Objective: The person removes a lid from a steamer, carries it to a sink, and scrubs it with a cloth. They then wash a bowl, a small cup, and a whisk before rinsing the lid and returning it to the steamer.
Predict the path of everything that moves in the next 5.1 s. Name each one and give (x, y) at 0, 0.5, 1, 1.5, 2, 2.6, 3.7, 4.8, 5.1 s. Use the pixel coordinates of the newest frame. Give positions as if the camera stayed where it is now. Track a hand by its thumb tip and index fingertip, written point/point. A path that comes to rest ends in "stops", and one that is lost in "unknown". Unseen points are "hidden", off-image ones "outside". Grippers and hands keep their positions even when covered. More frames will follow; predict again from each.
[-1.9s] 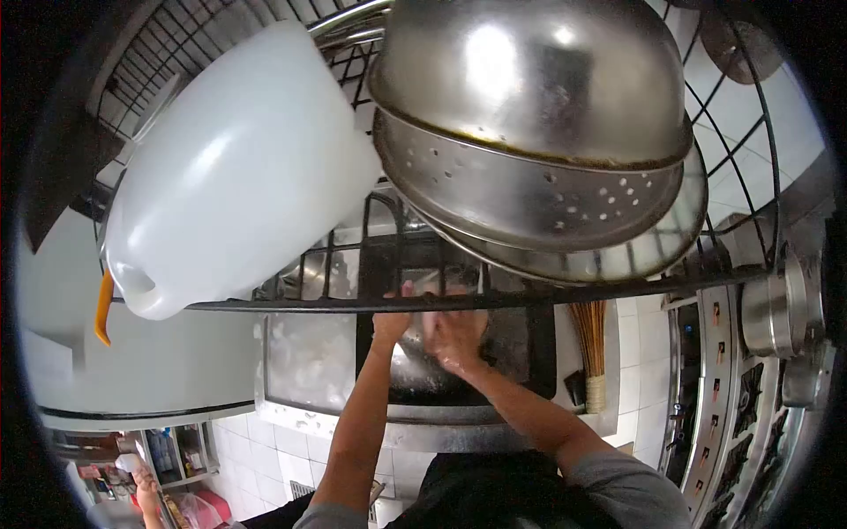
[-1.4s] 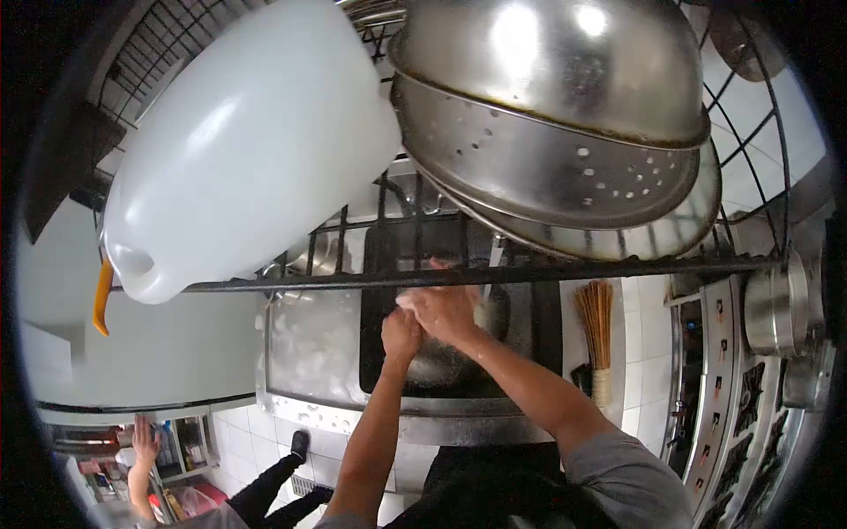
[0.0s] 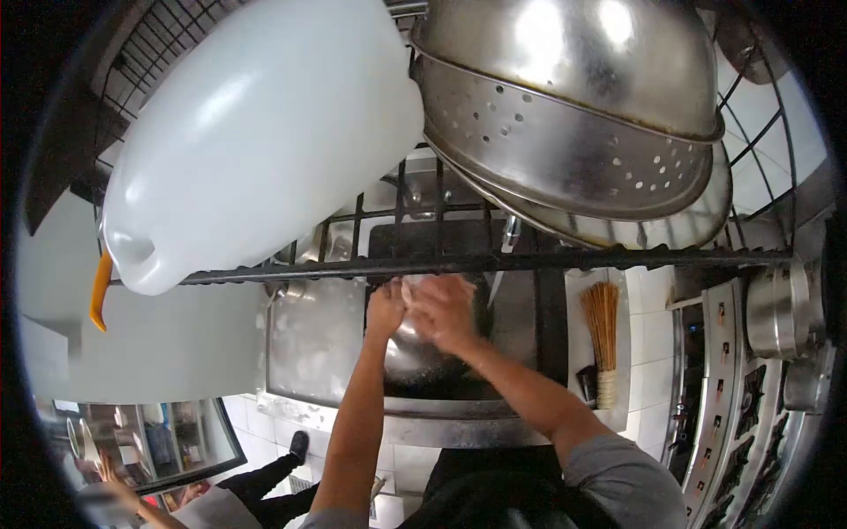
domed steel lid: (431, 331) (430, 323) (443, 322) (468, 325) (456, 333) (432, 320) (450, 323) (430, 322) (444, 326)
pink cloth: (443, 291) (454, 276) (460, 257) (464, 264) (464, 265) (442, 309) (456, 248) (465, 293) (455, 261)
left hand: (396, 278)/(396, 290) (383, 284)/(387, 303) (395, 298)/(402, 310) (431, 316)/(431, 327) (414, 313)/(414, 325) (386, 294)/(388, 308) (400, 335)/(404, 346) (383, 293)/(388, 304) (390, 310)/(396, 324)
right hand: (423, 302)/(423, 291) (424, 286)/(425, 284) (429, 257)/(433, 265) (441, 278)/(446, 271) (442, 276)/(450, 268) (428, 302)/(432, 295) (441, 268)/(436, 258) (443, 295)/(446, 278) (425, 288)/(427, 272)

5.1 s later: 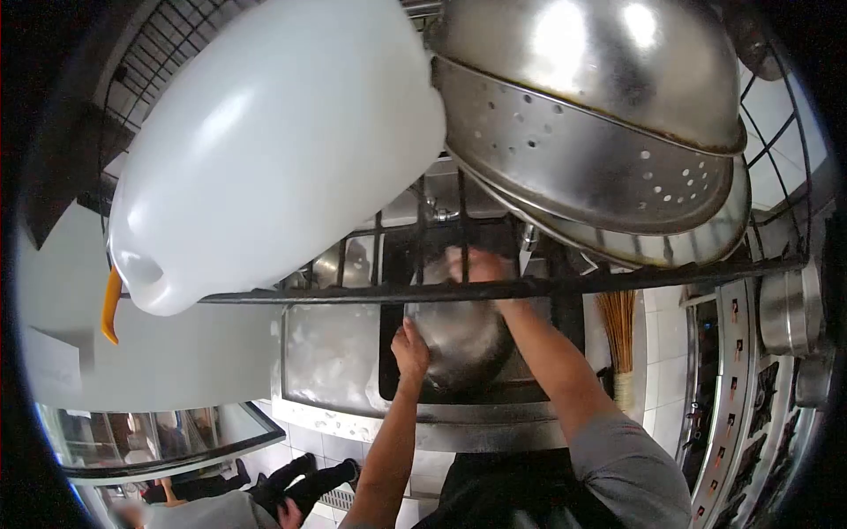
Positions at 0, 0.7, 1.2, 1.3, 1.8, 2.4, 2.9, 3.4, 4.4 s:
domed steel lid: (461, 331) (477, 327) (456, 316) (453, 322) (473, 332) (475, 326) (436, 329) (454, 332) (488, 324)
pink cloth: (471, 264) (444, 300) (469, 323) (464, 321) (467, 271) (499, 253) (477, 317) (443, 320) (486, 248)
left hand: (407, 315)/(413, 329) (435, 338)/(437, 348) (422, 286)/(416, 277) (416, 289)/(411, 283) (422, 322)/(426, 332) (417, 340)/(423, 350) (402, 277)/(397, 291) (404, 293)/(403, 308) (451, 328)/(448, 340)
right hand: (441, 292)/(443, 276) (435, 316)/(442, 306) (445, 332)/(448, 308) (449, 319)/(448, 298) (452, 279)/(448, 272) (468, 257)/(470, 246) (453, 316)/(466, 296) (432, 325)/(432, 300) (458, 267)/(459, 263)

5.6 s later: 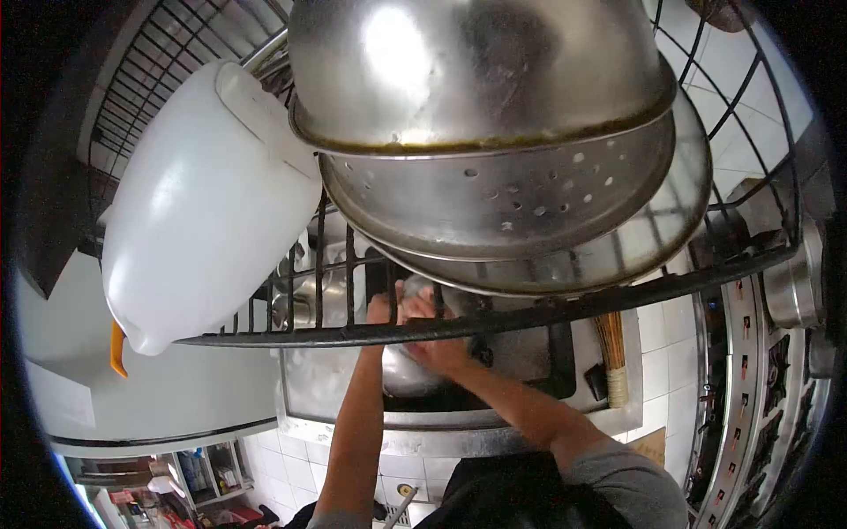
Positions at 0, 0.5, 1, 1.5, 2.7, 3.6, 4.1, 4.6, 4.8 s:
domed steel lid: (426, 341) (426, 339) (454, 341) (444, 347) (456, 335) (487, 342) (503, 340) (501, 325) (482, 317)
pink cloth: (426, 317) (431, 290) (468, 290) (427, 303) (407, 308) (492, 312) (516, 291) (574, 238) (577, 234)
left hand: (397, 289)/(393, 302) (405, 292)/(402, 290) (402, 314)/(423, 319) (391, 347)/(408, 350) (407, 313)/(419, 331) (463, 301)/(462, 290) (488, 287)/(484, 283) (504, 297)/(494, 291) (456, 294)/(448, 289)
right hand: (414, 324)/(417, 307) (426, 292)/(423, 285) (456, 301)/(456, 288) (411, 332)/(407, 315) (409, 291)/(414, 287) (476, 308)/(483, 289) (503, 301)/(506, 282) (558, 231)/(569, 219) (514, 267)/(518, 237)

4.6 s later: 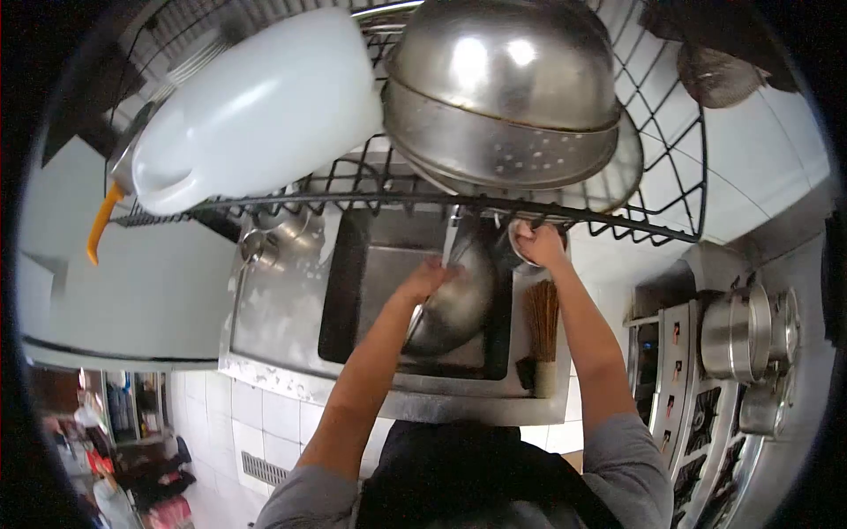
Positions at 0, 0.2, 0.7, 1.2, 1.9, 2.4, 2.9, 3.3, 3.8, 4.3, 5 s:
domed steel lid: (453, 299) (438, 288) (389, 290) (407, 305) (384, 314) (386, 312) (410, 308) (419, 302) (451, 304) (445, 296) (408, 305)
bamboo whisk brush: (543, 333) (543, 333) (543, 333) (552, 321) (503, 300) (442, 278) (447, 264) (521, 327) (735, 223) (636, 72) (648, 113)
left hand: (462, 274)/(452, 270) (422, 261)/(413, 259) (321, 284)/(328, 279) (386, 282)/(384, 285) (363, 296)/(366, 295) (372, 295)/(376, 290) (409, 284)/(412, 279) (445, 264)/(448, 265) (460, 254)/(456, 258) (463, 279)/(452, 274) (400, 356)/(405, 326)
right hand: (519, 233)/(531, 227) (477, 249)/(486, 225) (465, 276)/(465, 276) (539, 348)/(560, 322) (526, 329)/(516, 286) (490, 307)/(472, 266) (491, 306)/(485, 264) (558, 383)/(563, 341) (735, 378)/(779, 313) (649, 123)/(660, 114) (493, 297)/(482, 301)

